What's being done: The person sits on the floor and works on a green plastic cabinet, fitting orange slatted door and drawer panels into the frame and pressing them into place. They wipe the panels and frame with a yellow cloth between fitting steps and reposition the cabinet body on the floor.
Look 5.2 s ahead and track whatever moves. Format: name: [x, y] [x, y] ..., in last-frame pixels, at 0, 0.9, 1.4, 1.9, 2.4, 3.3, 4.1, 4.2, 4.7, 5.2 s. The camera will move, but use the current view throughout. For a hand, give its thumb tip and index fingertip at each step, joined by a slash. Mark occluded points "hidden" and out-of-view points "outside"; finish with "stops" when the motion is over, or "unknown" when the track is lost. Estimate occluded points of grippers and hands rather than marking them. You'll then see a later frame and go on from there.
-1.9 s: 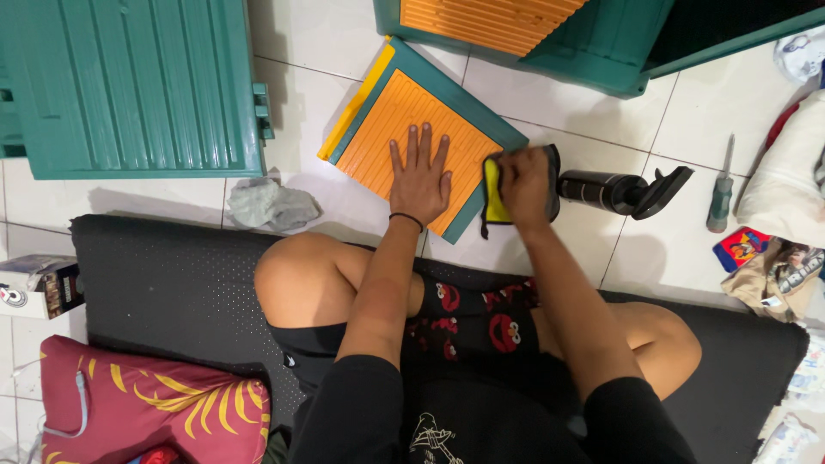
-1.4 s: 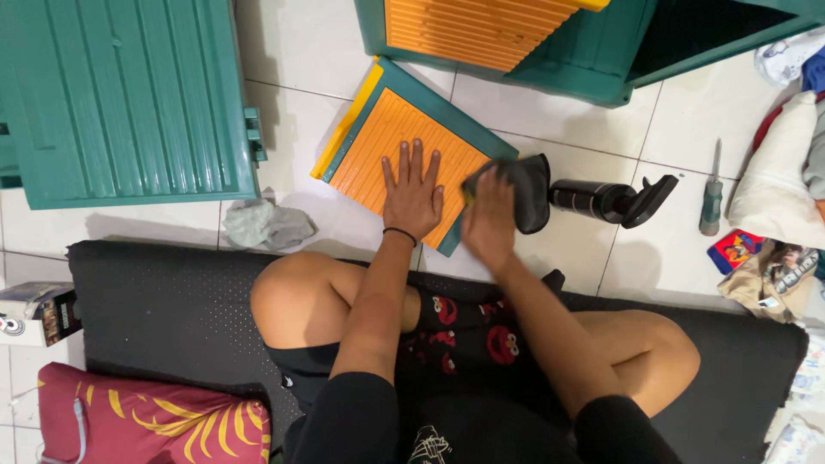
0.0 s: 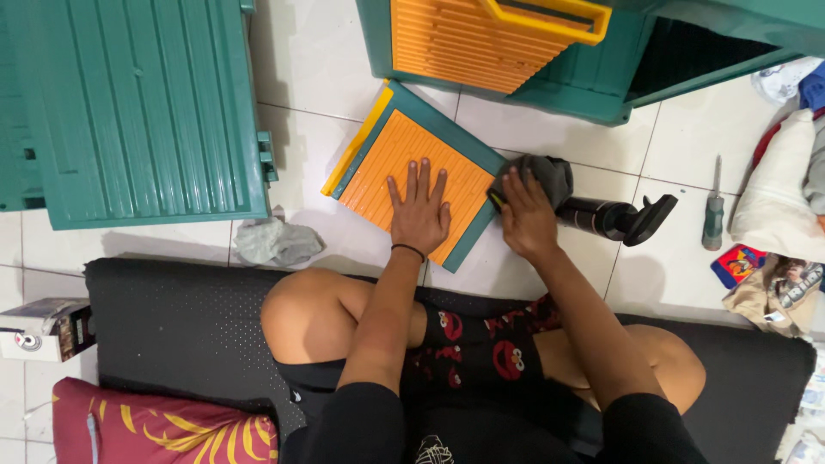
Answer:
yellow and gray cloth: [532, 184] [517, 163] [510, 191] [507, 186] [515, 183] [495, 228] [501, 221] stops
orange slatted door panel with green border and yellow edge: [419, 175] [418, 174] [419, 174] [421, 171] [431, 169] [433, 169] [438, 171] stops
left hand: [448, 202]/[444, 164] [448, 201]/[443, 164] [446, 197]/[440, 160] [442, 195]/[442, 155] [425, 251]/[422, 160] [429, 252]/[426, 165] [438, 247]/[429, 162] stops
right hand: [501, 202]/[501, 168] [466, 175]/[465, 142] [458, 228]/[455, 198] [456, 223]/[455, 182] [477, 196]/[467, 155] [459, 269]/[443, 255] [470, 264]/[457, 247] [469, 264]/[461, 247] [464, 246]/[463, 234] [465, 247]/[459, 237]

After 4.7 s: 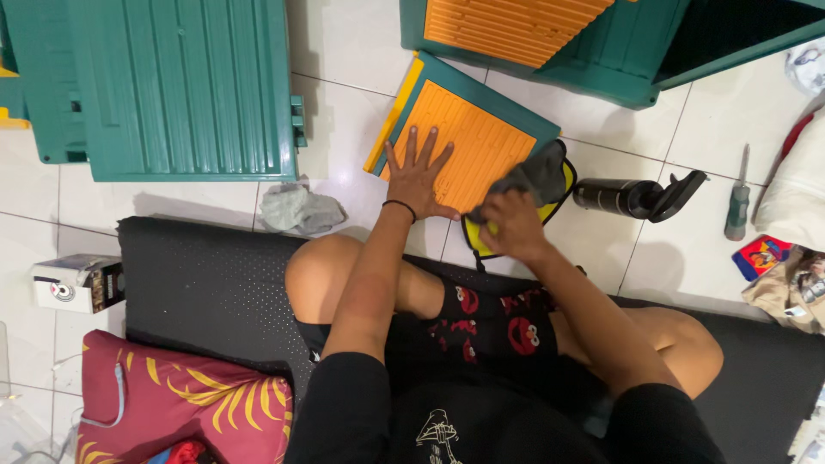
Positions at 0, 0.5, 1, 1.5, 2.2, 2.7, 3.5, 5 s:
yellow and gray cloth: [522, 197] [524, 199] [523, 199] [522, 202] [592, 216] [547, 181] [551, 181] [550, 171]
right hand: [482, 225]/[483, 213] [483, 226]/[478, 215] [484, 225]/[478, 216] [484, 241]/[474, 230] [618, 247]/[625, 242] [519, 173]/[514, 151] [508, 198]/[516, 163] [512, 184]/[512, 138]

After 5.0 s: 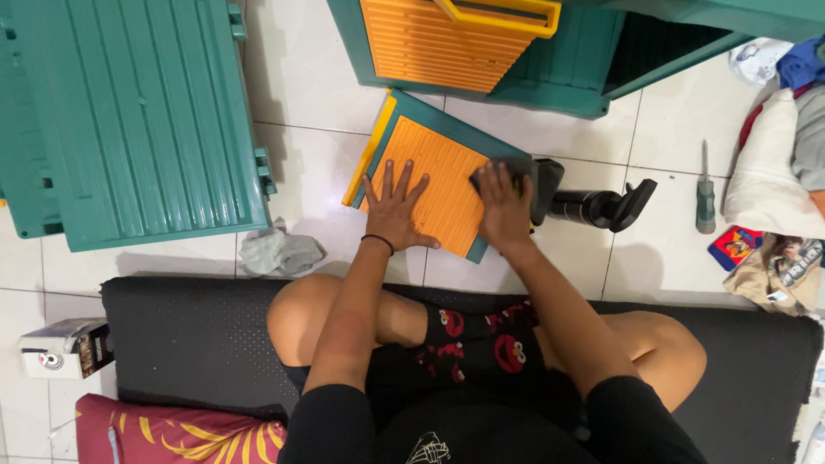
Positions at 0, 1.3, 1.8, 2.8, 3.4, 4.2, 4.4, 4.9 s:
yellow and gray cloth: [520, 187] [501, 208] [503, 210] [502, 211] [501, 189] [502, 187] [498, 213] [498, 185]
right hand: [485, 203]/[479, 159] [466, 236]/[455, 229] [475, 243]/[458, 218] [475, 220]/[470, 189] [477, 178]/[483, 143] [477, 181]/[486, 140] [451, 238]/[467, 197] [468, 178]/[486, 139]

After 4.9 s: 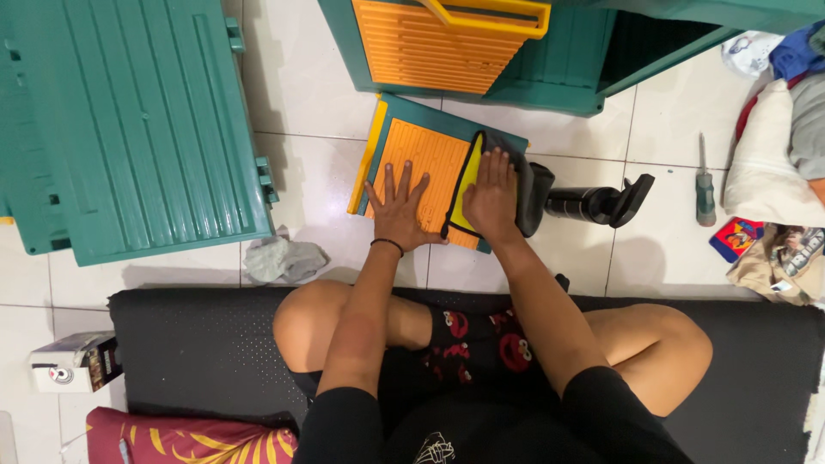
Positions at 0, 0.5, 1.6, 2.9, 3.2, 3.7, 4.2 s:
yellow and gray cloth: [498, 186] [495, 206] [510, 208] [500, 176] [501, 210] [503, 195] [504, 187]
right hand: [467, 179]/[485, 141] [469, 203]/[477, 167] [487, 214]/[499, 178] [467, 158]/[479, 121] [451, 224]/[466, 193] [466, 184]/[476, 153] [475, 168]/[485, 135]

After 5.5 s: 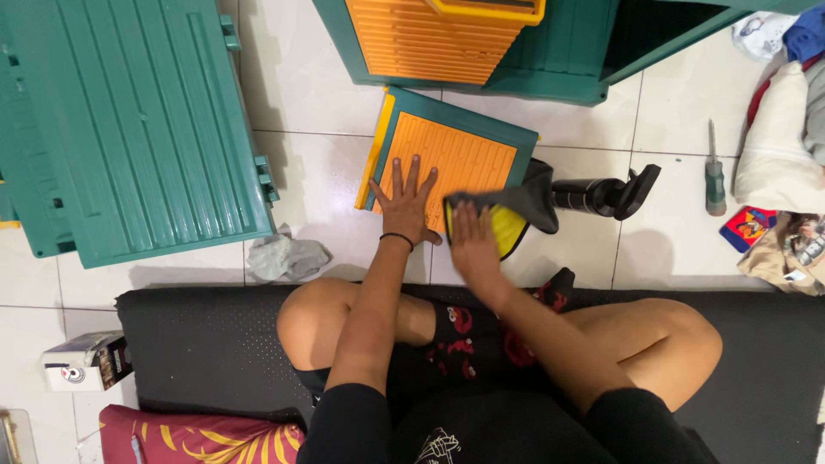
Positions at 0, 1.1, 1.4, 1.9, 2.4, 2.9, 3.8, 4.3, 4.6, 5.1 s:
yellow and gray cloth: [503, 217] [503, 218] [498, 218] [497, 206] [499, 167] [491, 195] [477, 178] [482, 199] [470, 213] [471, 215]
orange slatted door panel with green border and yellow edge: [446, 168] [447, 164] [447, 166] [447, 164] [448, 166] [455, 163] [458, 181] [463, 195] [467, 193] [471, 196]
left hand: [438, 246]/[436, 165] [441, 245]/[437, 162] [440, 245]/[437, 164] [432, 213]/[440, 151] [440, 246]/[440, 163] [396, 192]/[360, 155] [386, 196]/[384, 165] [388, 191]/[392, 161] [389, 186]/[396, 160] [394, 190]/[402, 163]
right hand: [453, 229]/[454, 196] [454, 254]/[447, 221] [442, 240]/[448, 201] [427, 222]/[442, 177] [450, 160]/[446, 120] [454, 203]/[440, 180] [419, 172]/[404, 145] [442, 178]/[435, 163] [413, 215]/[400, 203] [425, 222]/[405, 215]

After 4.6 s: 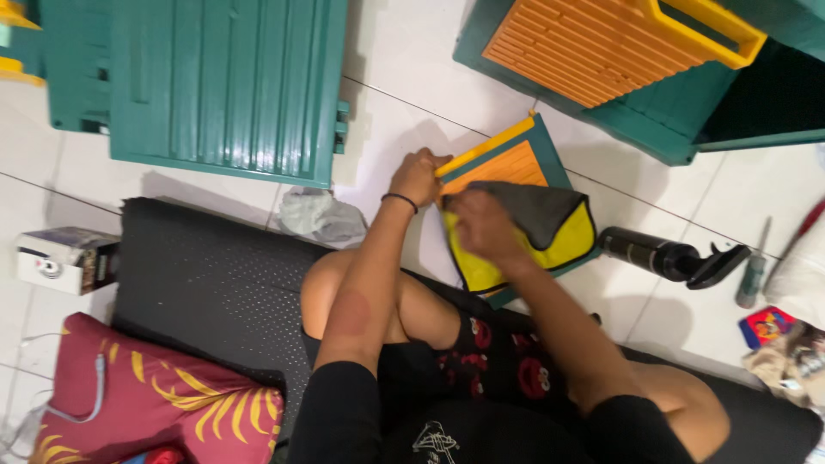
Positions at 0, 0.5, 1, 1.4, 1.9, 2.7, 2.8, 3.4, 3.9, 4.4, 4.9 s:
yellow and gray cloth: [520, 232] [519, 234] [523, 236] [535, 232] [539, 240] [545, 242] [550, 236] [554, 233] [567, 219] [558, 219] [559, 217]
left hand: [440, 176]/[456, 153] [443, 183]/[460, 158] [446, 182]/[462, 159] [448, 182]/[465, 161] [451, 183]/[468, 159] [451, 186]/[466, 161] [453, 185]/[469, 161] [458, 186]/[473, 162] [452, 187]/[466, 163] stops
right hand: [460, 215]/[452, 198] [468, 225]/[452, 211] [464, 239]/[453, 221] [484, 226]/[475, 211] [485, 240]/[485, 226] [503, 232]/[504, 209] [525, 219]/[528, 196] [523, 212]/[520, 204] [572, 207]/[574, 182] [538, 203]/[547, 174] [526, 211]/[535, 180]

